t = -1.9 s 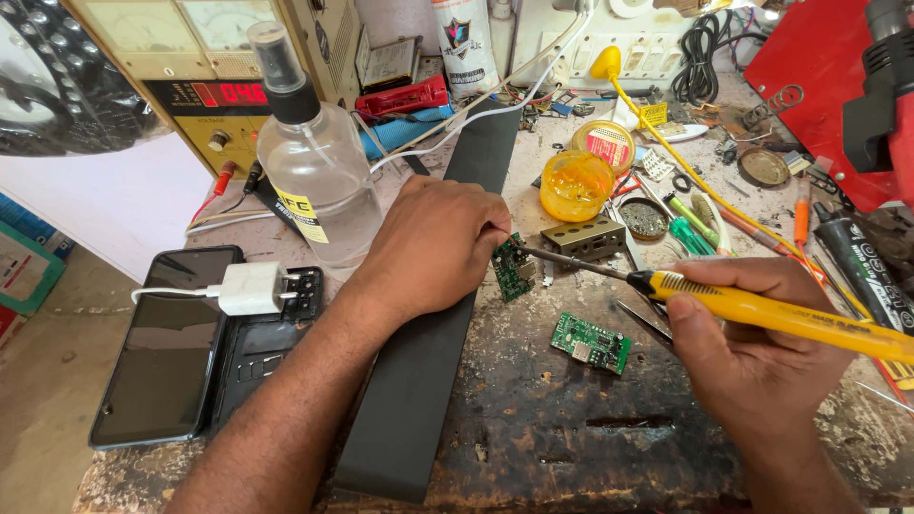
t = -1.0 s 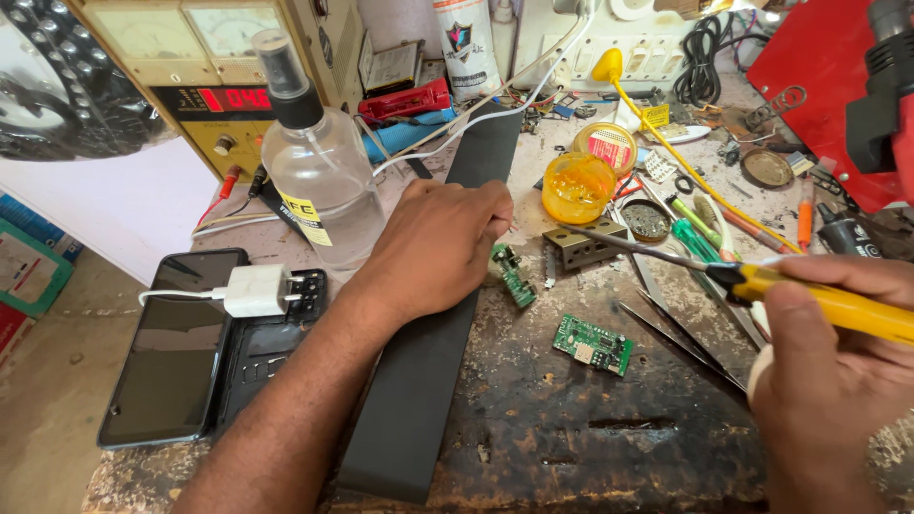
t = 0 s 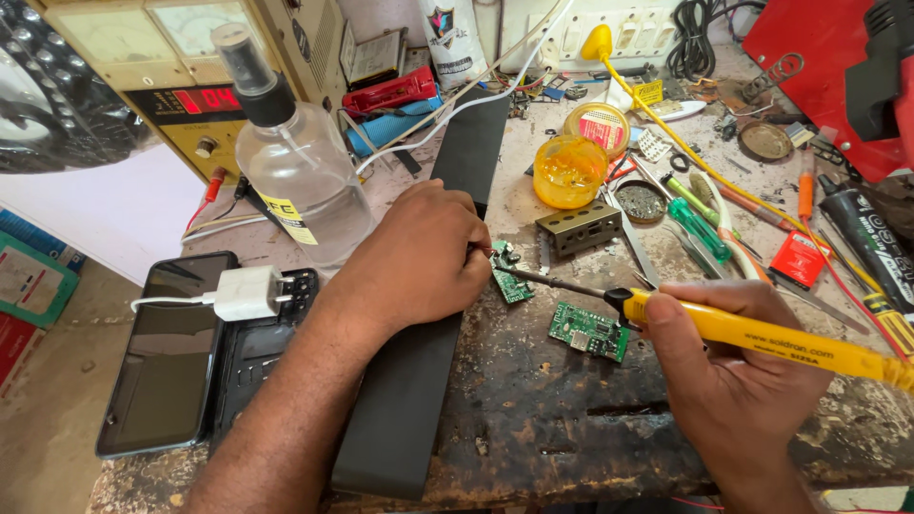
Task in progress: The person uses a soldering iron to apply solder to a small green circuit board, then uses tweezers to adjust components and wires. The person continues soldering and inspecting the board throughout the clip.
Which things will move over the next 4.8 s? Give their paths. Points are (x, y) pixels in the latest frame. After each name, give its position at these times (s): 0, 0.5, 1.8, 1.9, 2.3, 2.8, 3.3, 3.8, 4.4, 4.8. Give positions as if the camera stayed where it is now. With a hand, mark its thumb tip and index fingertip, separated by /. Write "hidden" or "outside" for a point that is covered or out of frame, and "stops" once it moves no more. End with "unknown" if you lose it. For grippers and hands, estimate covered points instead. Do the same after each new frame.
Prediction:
yellow soldering iron: (703, 320) (682, 309) (836, 320) (831, 318) (861, 330) (732, 364) (711, 356) (709, 350) (715, 350) (728, 353)
small green circuit board: (510, 274) (508, 272) (518, 277) (517, 278) (523, 251) (525, 241) stops
left hand: (477, 257)/(476, 257) (477, 256)/(477, 259) (514, 317)/(477, 251) (513, 319)/(478, 255) (517, 297)/(516, 209) (517, 284)/(526, 188) (519, 286)/(527, 193) stops
right hand: (662, 303)/(676, 302) (639, 293)/(653, 285) (829, 293)/(812, 312) (829, 295)/(812, 309) (854, 315)/(835, 319) (715, 355)/(739, 333) (687, 340)/(712, 322) (692, 332)/(719, 316) (692, 328)/(720, 311) (709, 337)/(734, 322)

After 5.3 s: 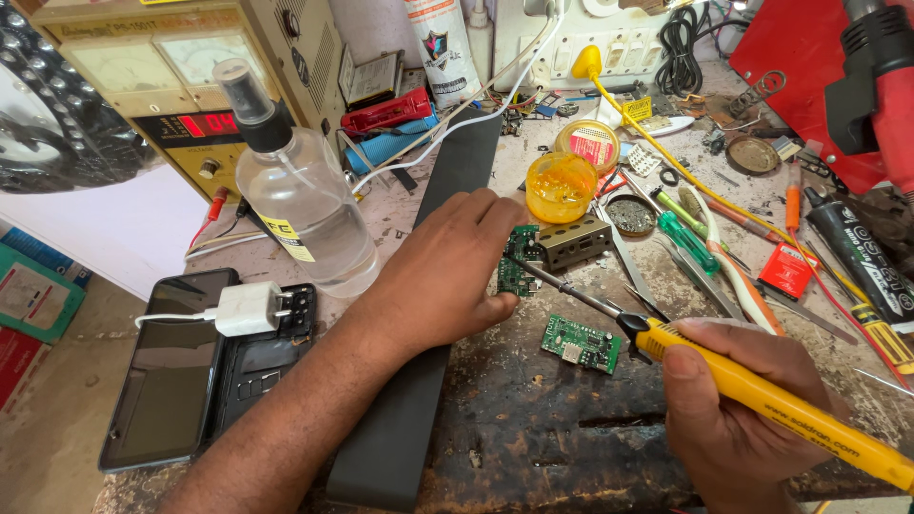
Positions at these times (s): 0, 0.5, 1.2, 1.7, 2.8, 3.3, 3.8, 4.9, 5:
yellow soldering iron: (703, 366) (692, 362) (754, 320) (650, 289) (659, 333) (605, 299) (568, 294) (567, 265) (571, 264)
small green circuit board: (520, 261) (522, 262) (540, 260) (548, 259) (614, 349) (650, 288) stops
small green circuit board: (580, 344) (580, 344) (580, 344) (580, 344) (580, 344) (539, 319) (529, 312) (523, 289) (524, 289)
left hand: (511, 303)/(519, 211) (513, 302)/(521, 216) (532, 309)/(534, 213) (536, 311)/(543, 213) (469, 255)/(475, 251) (467, 253)/(482, 251) (470, 255)/(484, 254) (473, 262)/(481, 261) (472, 263)/(479, 264)
right hand: (684, 348)/(710, 332) (679, 351)/(705, 335) (705, 299)/(726, 266) (568, 288)/(613, 236) (606, 368)/(634, 303) (562, 336)/(578, 269) (516, 348)/(554, 261) (531, 320)/(538, 245) (534, 318)/(541, 244)

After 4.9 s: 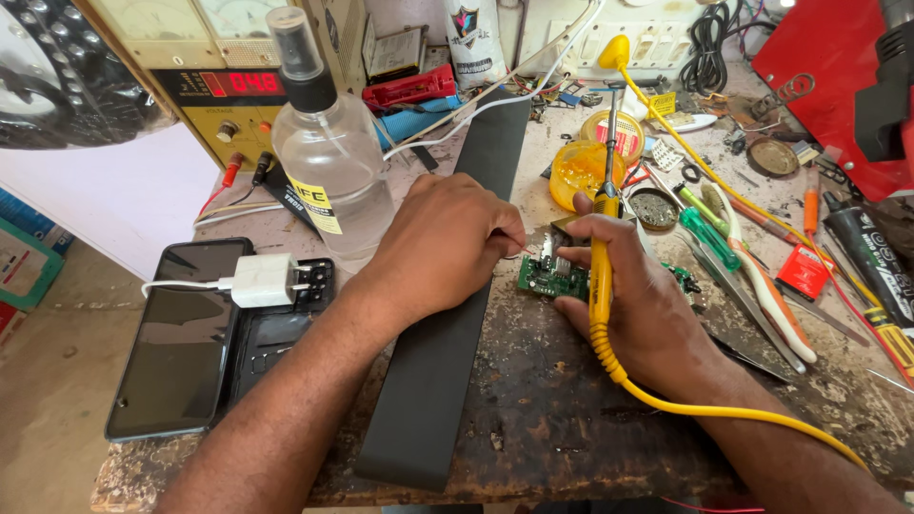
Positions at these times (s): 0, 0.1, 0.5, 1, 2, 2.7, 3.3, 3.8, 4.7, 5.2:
yellow soldering iron: (603, 254) (607, 254) (628, 215) (549, 146) (571, 145) (566, 144) (551, 152) (716, 65) (722, 114) (725, 113)
small green circuit board: (553, 277) (554, 277) (565, 236) (508, 165) (501, 156) (503, 154) (494, 159) (504, 161) stops
thin red and yellow wires: (524, 251) (522, 252) (521, 208) (482, 182) (485, 163) (498, 163) (499, 166) (482, 163) (481, 162) hidden
left hand: (507, 246)/(514, 246) (504, 247)/(511, 248) (501, 211)/(503, 205) (467, 178)/(464, 179) (478, 167)/(475, 164) (482, 167)/(477, 163) (484, 172)/(480, 165) (470, 172)/(465, 169) (469, 164)/(463, 164) (468, 169)/(462, 174)
right hand: (559, 308)/(576, 232) (562, 307)/(580, 232) (569, 262)/(601, 190) (527, 182)/(520, 111) (514, 177)/(538, 126) (523, 163)/(538, 125) (514, 161)/(525, 137) (672, 70)/(686, 24) (690, 110)/(708, 106) (698, 97)/(715, 103)

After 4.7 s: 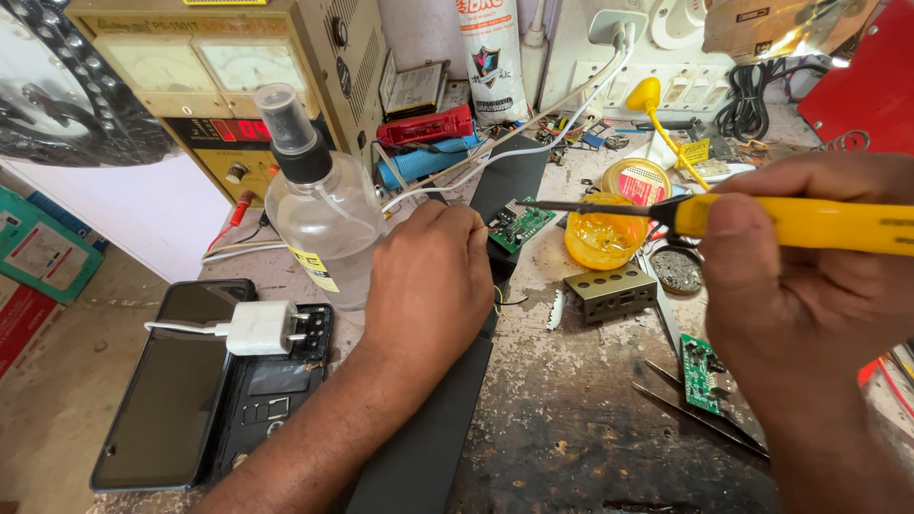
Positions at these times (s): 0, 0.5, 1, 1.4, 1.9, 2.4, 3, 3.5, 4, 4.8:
yellow soldering iron: (764, 220) (767, 224) (702, 238) (696, 236) (683, 233) (683, 222) (749, 210) (794, 201) (803, 200) (814, 199)
thin red and yellow wires: (493, 231) hidden hidden hidden hidden hidden (494, 227) (505, 300) (495, 296) (506, 291)
left hand: (481, 232)/(474, 232) (480, 237)/(472, 242) (480, 237)/(471, 240) (482, 238)/(471, 240) (484, 239)/(471, 241) (483, 239)/(470, 241) (483, 236)/(474, 236) (485, 286)/(501, 268) (498, 269)/(495, 261) (499, 281)/(495, 271)
right hand: (726, 213)/(748, 206) (735, 205)/(755, 207) (647, 213)/(672, 226) (638, 213)/(664, 228) (628, 211)/(654, 220) (634, 196)/(664, 211) (727, 188)/(737, 192) (784, 199)/(781, 200) (794, 197)/(790, 204) (805, 202)/(803, 194)

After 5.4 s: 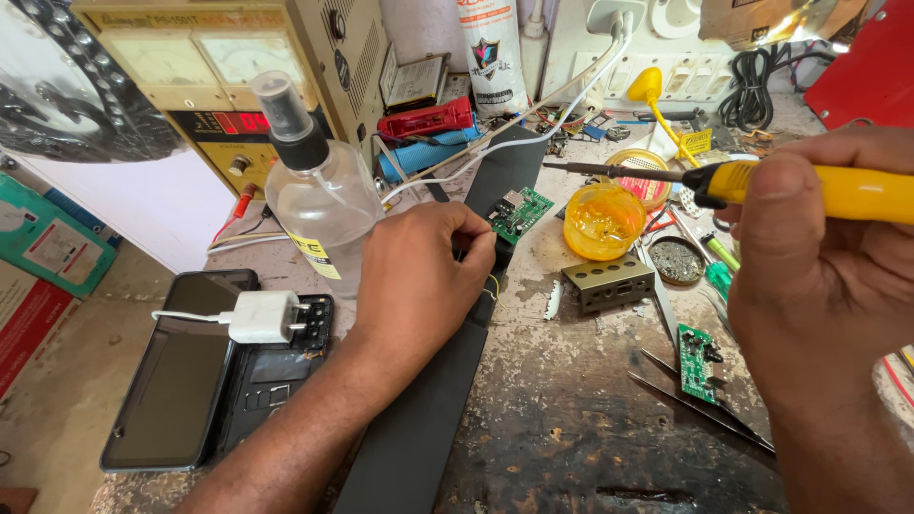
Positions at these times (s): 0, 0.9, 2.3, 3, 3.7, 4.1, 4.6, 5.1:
yellow soldering iron: (793, 187) (711, 217) (688, 158) (756, 163) (562, 208) (557, 206) (557, 213) (560, 202)
small green circuit board: (518, 213) (518, 213) (518, 213) (518, 213) (511, 222) (513, 224) (517, 232) (496, 225)
thin red and yellow wires: (496, 236) (494, 222) (491, 216) (490, 214) hidden hidden hidden hidden
left hand: (485, 236)/(479, 233) (480, 224)/(471, 230) (476, 224)/(469, 232) (475, 227)/(468, 233) (463, 228)/(460, 221) (469, 255)/(477, 242) (481, 301)/(506, 297) (488, 279)/(496, 279)
right hand: (780, 188)/(788, 189) (668, 198)/(686, 205) (635, 130)/(654, 165) (721, 126)/(733, 133) (539, 254)/(536, 202) (521, 250)/(531, 191) (525, 255)/(532, 195) (509, 234)/(532, 180)

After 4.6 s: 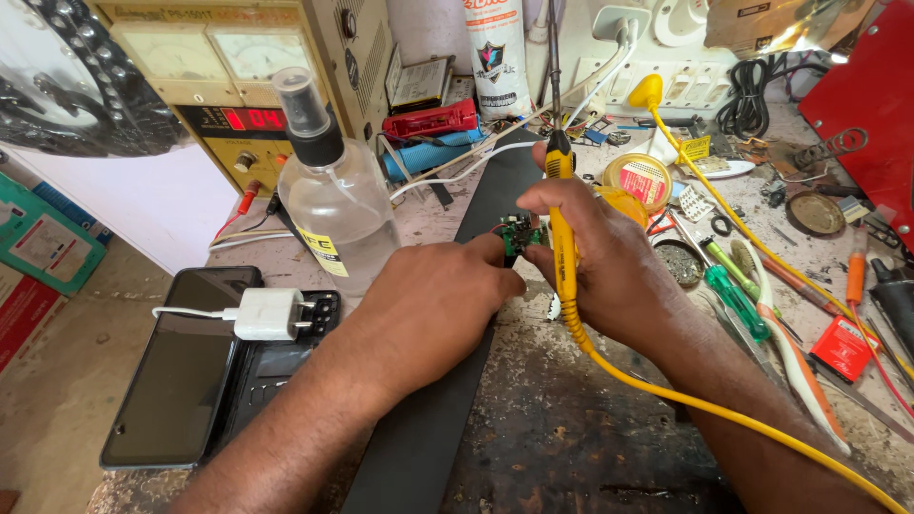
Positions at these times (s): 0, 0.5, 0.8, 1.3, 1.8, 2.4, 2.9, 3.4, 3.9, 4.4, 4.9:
yellow soldering iron: (561, 214) (565, 204) (570, 212) (574, 211) (576, 215) (593, 221) (586, 228) (590, 230) (567, 243) (578, 210) (588, 206)
small green circuit board: (520, 233) (500, 226) (514, 234) (522, 228) (519, 226) (526, 234) (530, 282) (529, 282) (532, 269) (518, 232) (516, 242)
thin red and yellow wires: hidden hidden (504, 248) (496, 236) (509, 245) (509, 250) (516, 256) (521, 265) (516, 251) (515, 256) (508, 247)
left hand: (486, 299)/(510, 296) (493, 278)/(501, 279) (499, 256)/(497, 246) (497, 241)/(489, 235) (502, 257)/(493, 248) (503, 258)/(493, 249) (509, 261)/(498, 252) (512, 270)/(507, 262) (501, 259)/(495, 254) (506, 262)/(501, 255) (497, 255)/(492, 252)
right hand: (528, 255)/(538, 197) (514, 235)/(538, 182) (526, 241)/(542, 192) (524, 268)/(546, 200) (520, 266)/(550, 200) (528, 259)/(559, 204) (526, 263)/(552, 217) (538, 266)/(555, 218) (533, 307)/(550, 227) (529, 240)/(559, 193) (524, 234)/(569, 184)

